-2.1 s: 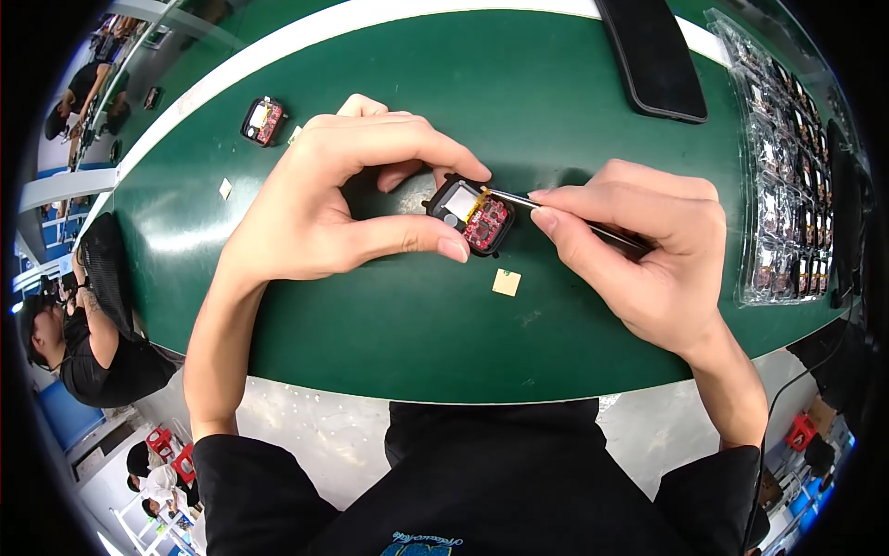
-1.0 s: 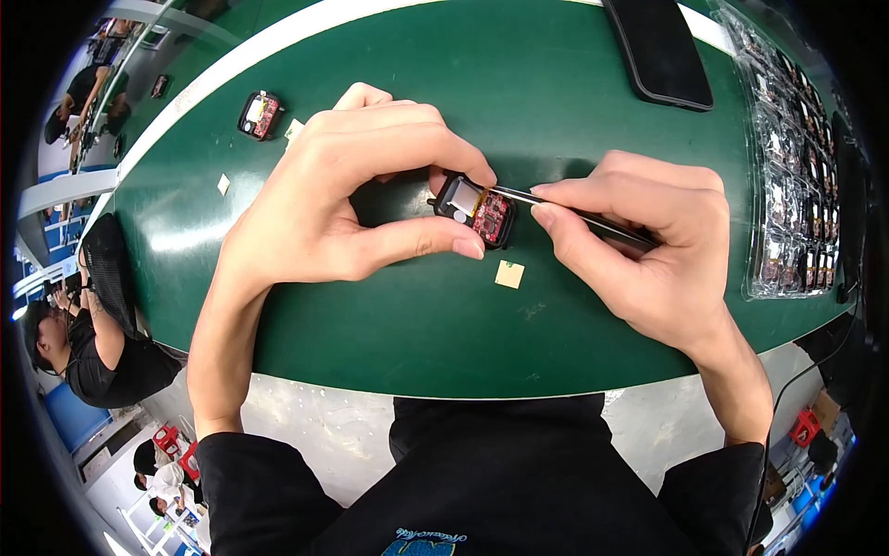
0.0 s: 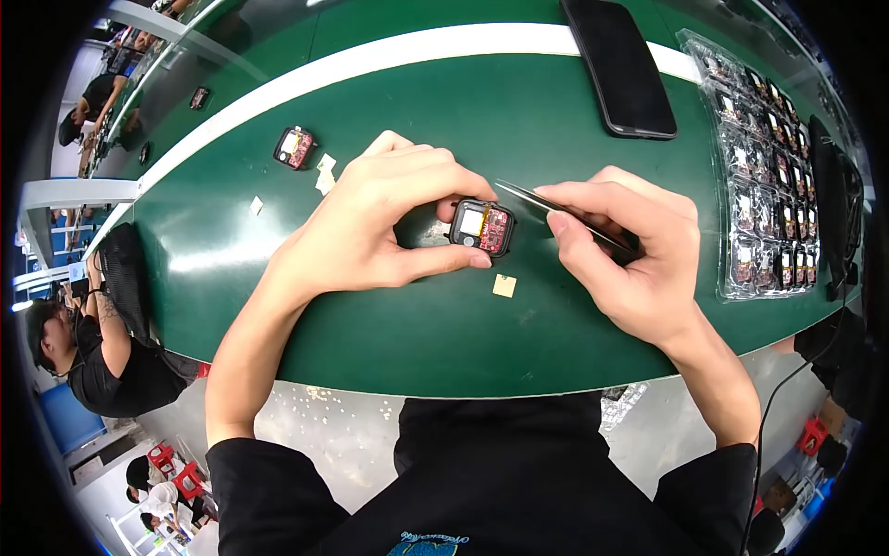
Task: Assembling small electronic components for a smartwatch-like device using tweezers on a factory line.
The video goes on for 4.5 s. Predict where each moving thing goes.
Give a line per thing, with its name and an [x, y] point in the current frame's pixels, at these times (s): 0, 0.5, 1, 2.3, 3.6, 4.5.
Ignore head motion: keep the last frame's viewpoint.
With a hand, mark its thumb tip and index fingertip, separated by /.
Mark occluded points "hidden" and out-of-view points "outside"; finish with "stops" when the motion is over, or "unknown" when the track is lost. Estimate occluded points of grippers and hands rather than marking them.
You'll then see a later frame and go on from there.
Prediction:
metal tweezers: [563, 214] [521, 221] [738, 84] [566, 237] [540, 223] [551, 239]
black smartwatch case with red circuit board: [482, 227] [486, 230] [711, 78] hidden hidden hidden
black smartwatch case with red circuit board: [294, 147] [294, 147] [294, 147] [473, 220] [478, 222] [470, 234]
left hand: [470, 265]/[490, 201] [449, 258]/[503, 180] [307, 187]/[302, 113] [454, 259]/[478, 189] [462, 266]/[472, 193] [457, 276]/[470, 210]
right hand: [559, 222]/[550, 201] [495, 261]/[511, 205] [707, 96]/[724, 78] [551, 238]/[543, 222] [548, 230]/[536, 207] [538, 237]/[531, 222]

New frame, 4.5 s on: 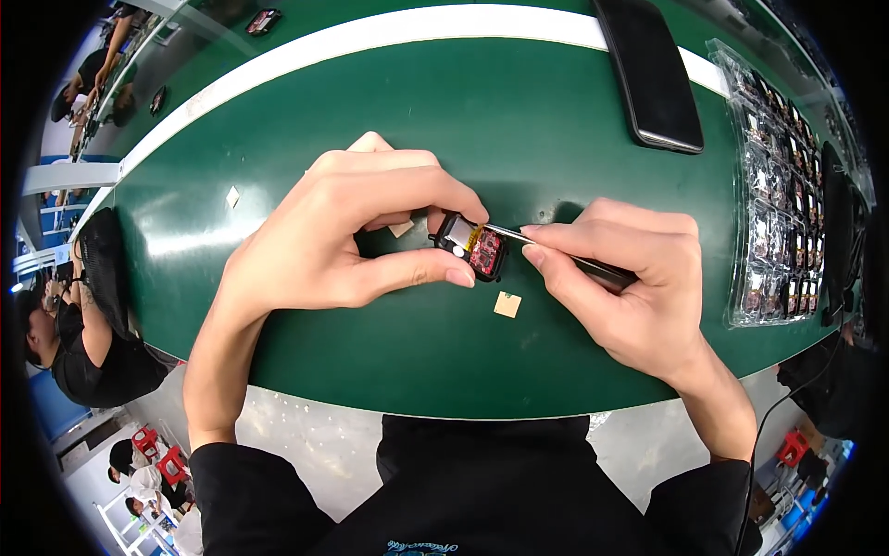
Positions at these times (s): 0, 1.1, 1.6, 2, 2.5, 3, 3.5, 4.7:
metal tweezers: [561, 254] [528, 226] [780, 132] [791, 145] [607, 181] [580, 222] [567, 231] [566, 231]
black smartwatch case with red circuit board: [471, 246] [484, 249] [779, 125] hidden hidden hidden hidden hidden
black smartwatch case with red circuit board: [263, 21] [263, 21] [298, 1] outside [475, 191] [472, 183] [484, 212] [475, 224]
left hand: [453, 289]/[472, 215] [441, 261]/[486, 187] [321, 19]/[305, 4] [345, 4]/outside [463, 234]/[481, 120] [447, 237]/[469, 162] [457, 263]/[480, 183] [446, 274]/[469, 188]
right hand: [546, 251]/[540, 234] [491, 266]/[504, 203] [754, 129]/[767, 129] [769, 130]/[769, 126] [594, 186]/[571, 161] [553, 224]/[541, 201] [552, 228]/[552, 224] [551, 234]/[542, 213]

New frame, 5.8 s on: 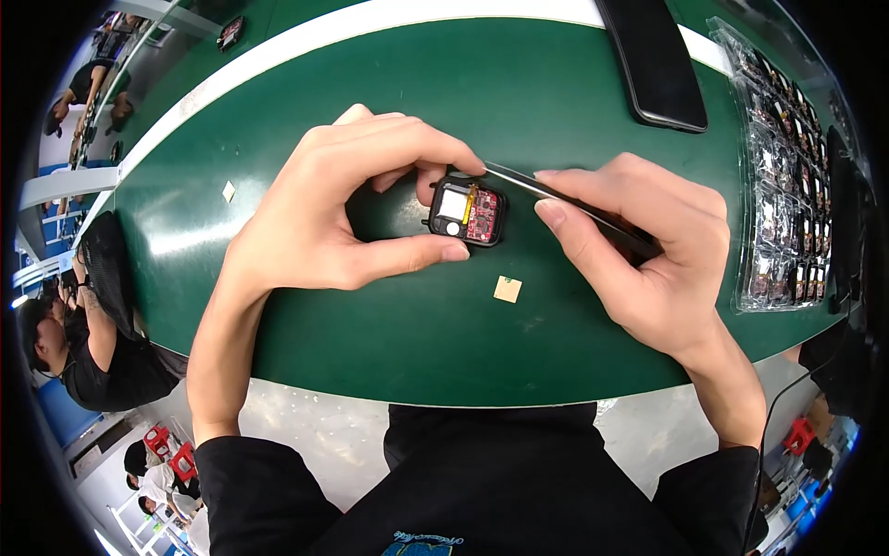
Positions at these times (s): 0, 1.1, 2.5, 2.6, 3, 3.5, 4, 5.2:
metal tweezers: [569, 204] [782, 173] [570, 210] [570, 217] [558, 220] [550, 213] [552, 226] [554, 229]
black smartwatch case with red circuit board: [467, 213] [754, 147] hidden hidden hidden hidden hidden hidden
black smartwatch case with red circuit board: [231, 32] [247, 20] [446, 180] [454, 193] [462, 204] [462, 200] [454, 215] [459, 221]
left hand: [442, 257]/[470, 174] [284, 14]/outside [446, 230]/[461, 151] [449, 248]/[466, 164] [456, 271]/[472, 175] [457, 267]/[463, 173] [436, 282]/[455, 185] [443, 277]/[456, 194]
right hand: [557, 210]/[546, 185] [742, 178]/[771, 153] [556, 211]/[549, 196] [558, 217]/[549, 202] [548, 218]/[532, 202] [552, 217]/[537, 186] [544, 226]/[526, 204] [542, 225]/[526, 210]

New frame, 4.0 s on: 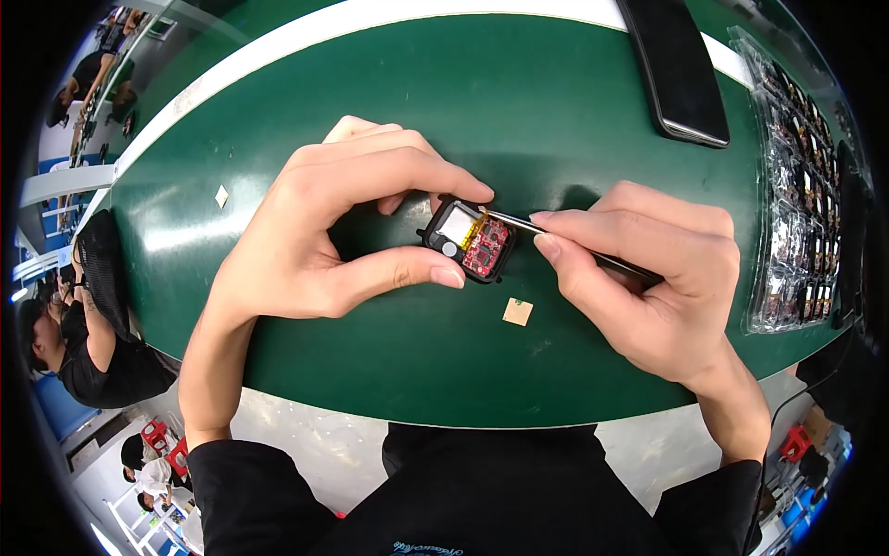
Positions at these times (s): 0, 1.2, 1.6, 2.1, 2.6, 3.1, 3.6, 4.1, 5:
metal tweezers: [569, 245] [572, 248] [574, 248] [571, 248] [583, 211] [543, 224] [774, 269] [802, 256] [589, 221]
black smartwatch case with red circuit board: [469, 239] [475, 245] [478, 245] [476, 244] [477, 234] [460, 277] [817, 298] [823, 270] hidden
black smartwatch case with red circuit board: hidden hidden [140, 106] [140, 106] [140, 106] [140, 106] [148, 99] [153, 95] [455, 218]
left hand: [444, 300]/[466, 197] [451, 295]/[467, 207] [451, 295]/[466, 203] [447, 290]/[464, 202] [453, 272]/[473, 189] [450, 276]/[508, 173] [212, 67]/[194, 53] [171, 86]/[163, 74] [448, 255]/[471, 164]
right hand: [560, 244]/[543, 221] [558, 243]/[543, 227] [558, 243]/[545, 229] [559, 242]/[542, 224] [568, 227]/[571, 219] [509, 270]/[513, 196] [730, 269]/[762, 222] [786, 245]/[804, 232] [567, 220]/[556, 192]

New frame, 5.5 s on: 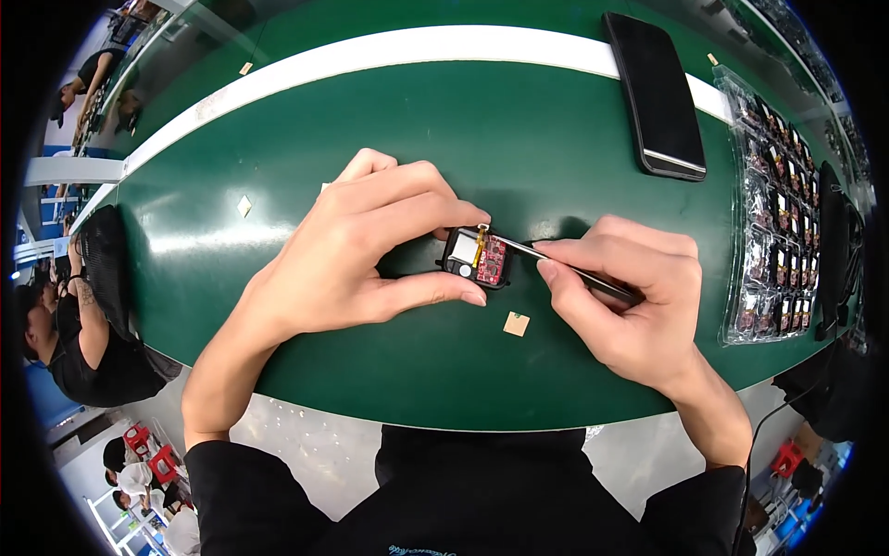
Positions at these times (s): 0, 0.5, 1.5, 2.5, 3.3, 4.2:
metal tweezers: [563, 265] [557, 266] [559, 266] [573, 253] [606, 277] [735, 294]
black smartwatch case with red circuit board: [475, 257] [475, 257] [471, 259] [475, 254] [613, 315] hidden
left hand: [458, 305]/[475, 219] [456, 306]/[477, 213] [445, 310]/[469, 221] [455, 295]/[471, 217] [428, 299]/[469, 218] [264, 83]/[243, 56]
right hand: [555, 265]/[548, 252] [546, 264]/[536, 245] [547, 263]/[534, 243] [564, 254]/[557, 235] [567, 312]/[605, 263] [706, 291]/[729, 263]

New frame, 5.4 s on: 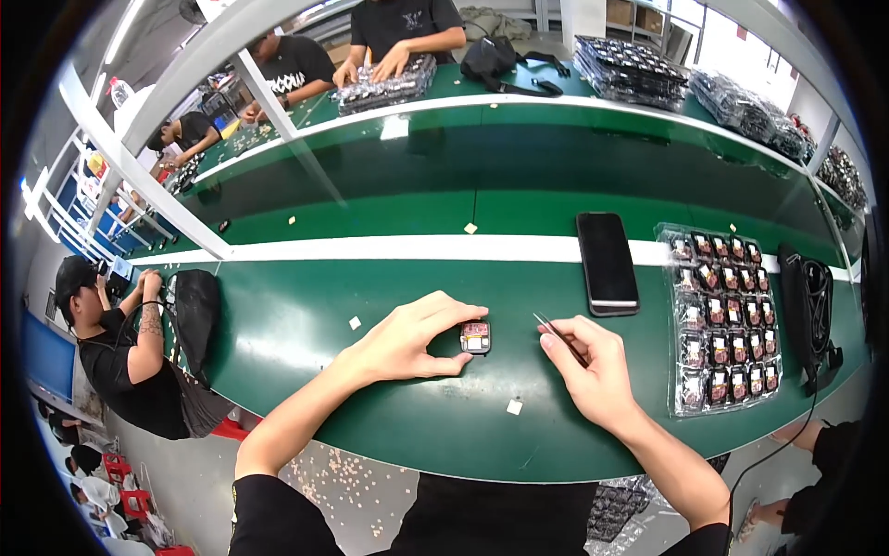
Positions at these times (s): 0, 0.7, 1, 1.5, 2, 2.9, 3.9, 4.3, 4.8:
metal tweezers: [561, 339] [539, 369] [534, 371] [534, 367] [528, 365] [535, 365] [530, 372] [534, 366] [495, 373]
black smartwatch case with red circuit board: [475, 336] [478, 348] [481, 357] [483, 357] [482, 354] [481, 360] [482, 360] [488, 359] [490, 369]
left hand: [457, 356]/[480, 304] [467, 382]/[484, 339] [469, 386]/[488, 346] [468, 389]/[487, 344] [468, 384]/[485, 343] [460, 384]/[484, 344] [465, 386]/[483, 354] [471, 391]/[488, 351] [452, 388]/[484, 338]
right hand: [546, 340]/[546, 334] [528, 373]/[525, 360] [528, 372]/[524, 363] [530, 369]/[523, 357] [527, 367]/[519, 351] [525, 368]/[520, 356] [523, 372]/[517, 363] [524, 368]/[523, 363] [485, 392]/[494, 356]

